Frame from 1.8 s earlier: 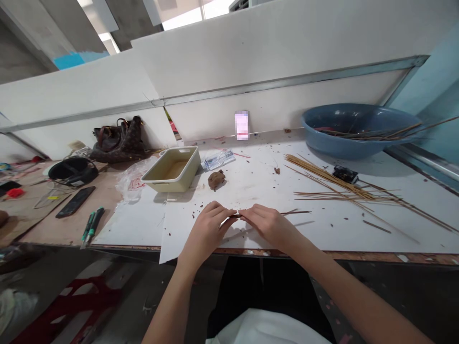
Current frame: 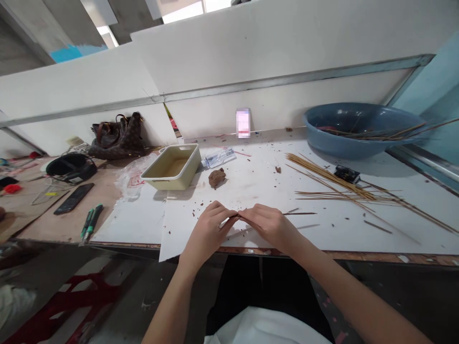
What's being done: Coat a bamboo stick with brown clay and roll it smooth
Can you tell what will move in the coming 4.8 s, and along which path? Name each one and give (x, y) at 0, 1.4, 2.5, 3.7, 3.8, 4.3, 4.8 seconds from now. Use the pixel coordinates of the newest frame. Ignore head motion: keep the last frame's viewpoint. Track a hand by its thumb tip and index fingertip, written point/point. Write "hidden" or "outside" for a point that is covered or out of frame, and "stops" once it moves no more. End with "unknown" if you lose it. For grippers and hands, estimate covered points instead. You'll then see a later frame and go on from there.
thin bamboo stick: (269, 215) (270, 216) (266, 216) (268, 214) (269, 214) (258, 210) (257, 211)
left hand: (238, 218)/(241, 217) (236, 218)/(240, 218) (237, 222)/(240, 217) (237, 219)/(238, 221) (237, 219)/(238, 222) (237, 208)/(237, 209) (228, 216)/(232, 208)
right hand: (246, 223)/(236, 217) (246, 223)/(234, 217) (246, 223)/(235, 218) (247, 224)/(234, 220) (247, 224)/(235, 221) (246, 213)/(236, 201) (249, 225)/(248, 204)

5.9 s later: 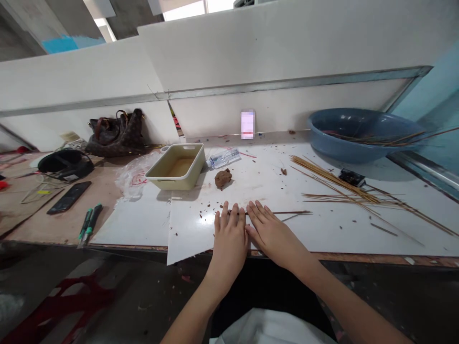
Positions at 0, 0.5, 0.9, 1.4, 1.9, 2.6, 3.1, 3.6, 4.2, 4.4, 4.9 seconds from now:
left hand: (242, 227)/(244, 210) (242, 225)/(243, 210) (242, 224)/(242, 209) (256, 236)/(253, 214) (254, 232)/(253, 212) (242, 212)/(247, 214) (241, 214)/(250, 215) (241, 215)/(250, 220) (242, 215)/(248, 217) stops
right hand: (246, 229)/(245, 208) (244, 226)/(246, 206) (244, 224)/(247, 204) (259, 235)/(260, 208) (259, 232)/(259, 207) (261, 226)/(258, 207) (252, 214)/(247, 216) (251, 214)/(248, 222) (250, 213)/(246, 217) (250, 213)/(246, 220) (251, 217)/(246, 221)

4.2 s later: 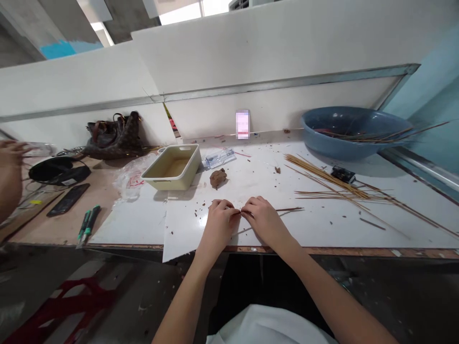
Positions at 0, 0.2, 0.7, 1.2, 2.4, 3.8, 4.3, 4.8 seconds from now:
thin bamboo stick: (260, 211) (259, 211) (259, 212) (259, 212) (261, 215) (262, 220) (266, 214) (267, 178)
left hand: (236, 213)/(242, 214) (235, 212)/(240, 213) (236, 213)/(240, 214) (232, 212)/(235, 215) (241, 236)/(245, 211) (224, 230)/(235, 216) (227, 216)/(231, 208) (262, 184)/(255, 181)
right hand: (242, 211)/(239, 215) (243, 211)/(239, 218) (244, 214)/(239, 219) (239, 212)/(236, 219) (230, 238)/(237, 212) (269, 222)/(262, 214) (276, 211)/(271, 215) (272, 178)/(267, 179)

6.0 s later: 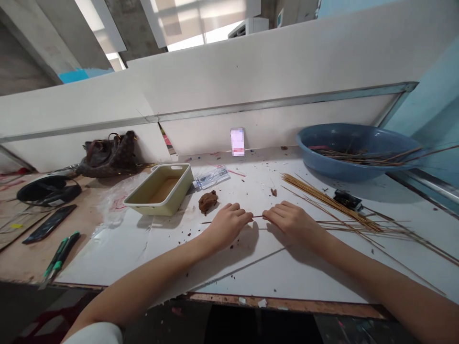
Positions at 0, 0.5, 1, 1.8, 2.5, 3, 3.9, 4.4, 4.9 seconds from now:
thin bamboo stick: (258, 216) (229, 201) (242, 212) (248, 213) (294, 168) (273, 176) (262, 190) (268, 206) (261, 218)
left hand: (250, 221)/(250, 222) (227, 202)/(232, 208) (241, 213)/(242, 219) (239, 217)/(246, 221) (242, 209)/(251, 200) (235, 207)/(245, 196) (240, 211)/(243, 212) (238, 204)/(242, 202) (235, 203)/(239, 198)
right hand: (269, 219)/(264, 221) (289, 199)/(281, 196) (272, 211)/(267, 206) (287, 210)/(276, 214) (340, 172)/(323, 171) (301, 186)/(296, 186) (291, 196)/(289, 200) (288, 206)/(281, 208) (282, 207)/(281, 209)

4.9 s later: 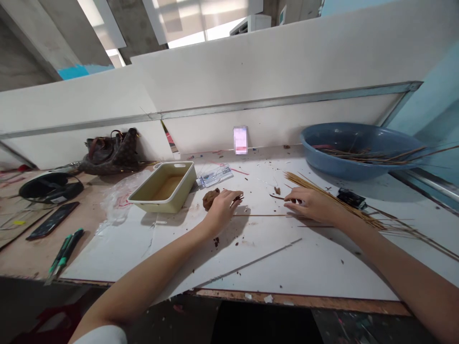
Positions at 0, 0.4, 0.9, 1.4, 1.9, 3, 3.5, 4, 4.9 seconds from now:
lump of brown clay: (210, 200) (210, 200) (210, 200) (210, 200) hidden (228, 191) (229, 192) (227, 195) (217, 190)
short strip of brown clay: (280, 198) (280, 197) (275, 198) (270, 206) (268, 209) (266, 200) (246, 188) (239, 190) (245, 194)
crumpled scrap of brown clay: (238, 199) (241, 204) (239, 203) (236, 202) (248, 199) stops
left hand: (240, 201)/(244, 196) (237, 201)/(242, 197) (242, 205)/(243, 207) (240, 204)/(243, 203) (231, 198)/(235, 189) (228, 195)/(227, 195) (229, 196)/(229, 196) (233, 198)/(234, 196) (221, 193)/(218, 189)
right hand: (286, 204)/(285, 206) (288, 198)/(287, 202) (284, 198)/(284, 202) (279, 205)/(276, 205) (277, 207)/(273, 207) (274, 198)/(270, 199) (240, 190)/(241, 188) (231, 196)/(229, 195) (251, 188)/(249, 185)

